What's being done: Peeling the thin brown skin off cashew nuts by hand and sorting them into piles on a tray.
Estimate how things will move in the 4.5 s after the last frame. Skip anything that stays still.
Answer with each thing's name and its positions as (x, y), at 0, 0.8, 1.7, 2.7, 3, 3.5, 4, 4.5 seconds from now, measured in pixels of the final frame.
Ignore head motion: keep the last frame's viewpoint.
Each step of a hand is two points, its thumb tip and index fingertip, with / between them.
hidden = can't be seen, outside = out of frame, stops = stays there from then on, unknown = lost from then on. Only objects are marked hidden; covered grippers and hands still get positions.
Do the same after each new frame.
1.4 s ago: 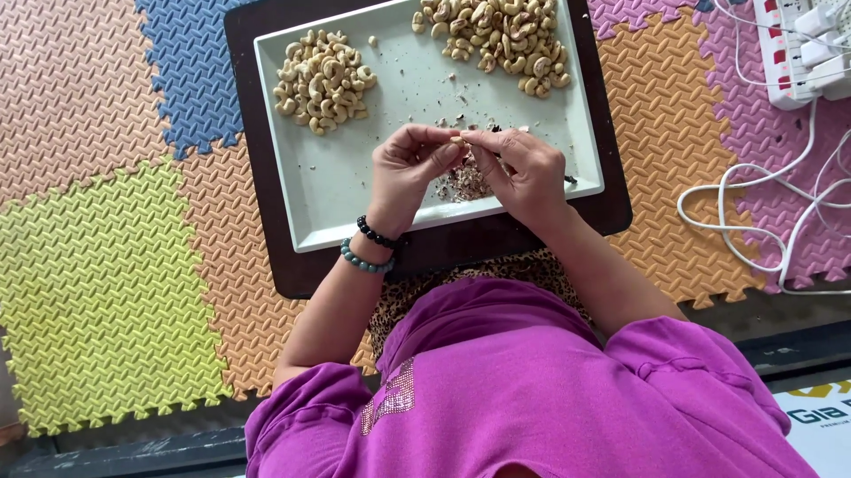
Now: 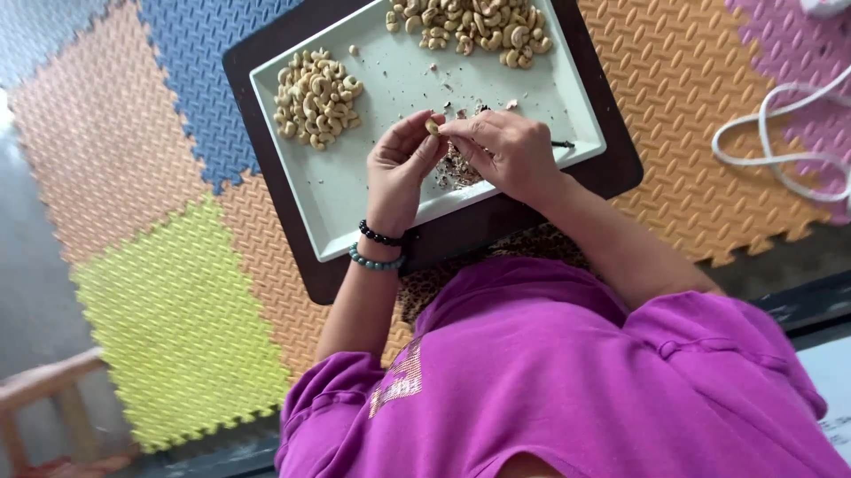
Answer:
cashew nut: (432, 127) (448, 127) (461, 133) (453, 123) (454, 123) (451, 119) stops
left hand: (435, 137)/(427, 112) (446, 137)/(445, 112) (457, 147)/(457, 121) (455, 142)/(450, 112) (449, 140)/(443, 103) (446, 134)/(447, 110) stops
right hand: (452, 134)/(447, 129) (461, 135)/(453, 123) (470, 132)/(464, 121) (466, 132)/(456, 114) (468, 125)/(461, 112) (469, 131)/(457, 118) stops

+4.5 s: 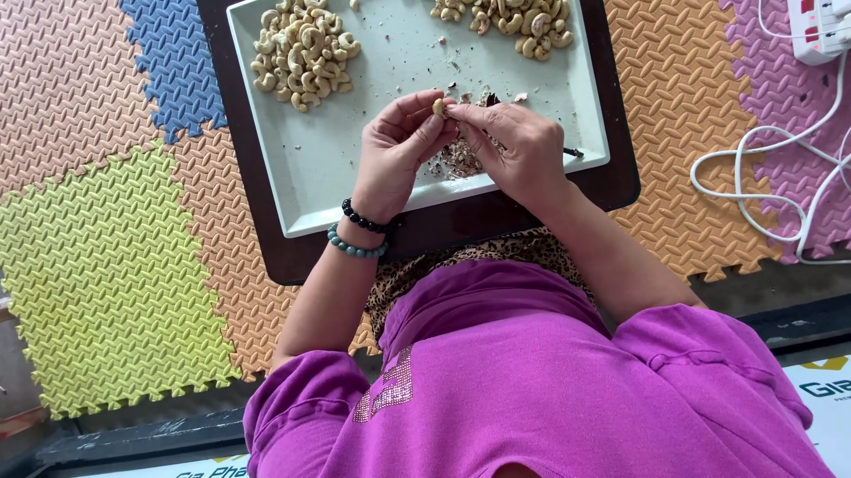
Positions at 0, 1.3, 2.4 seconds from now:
right hand: (462, 127)/(453, 108) (466, 117)/(458, 113) (471, 118)/(467, 91)

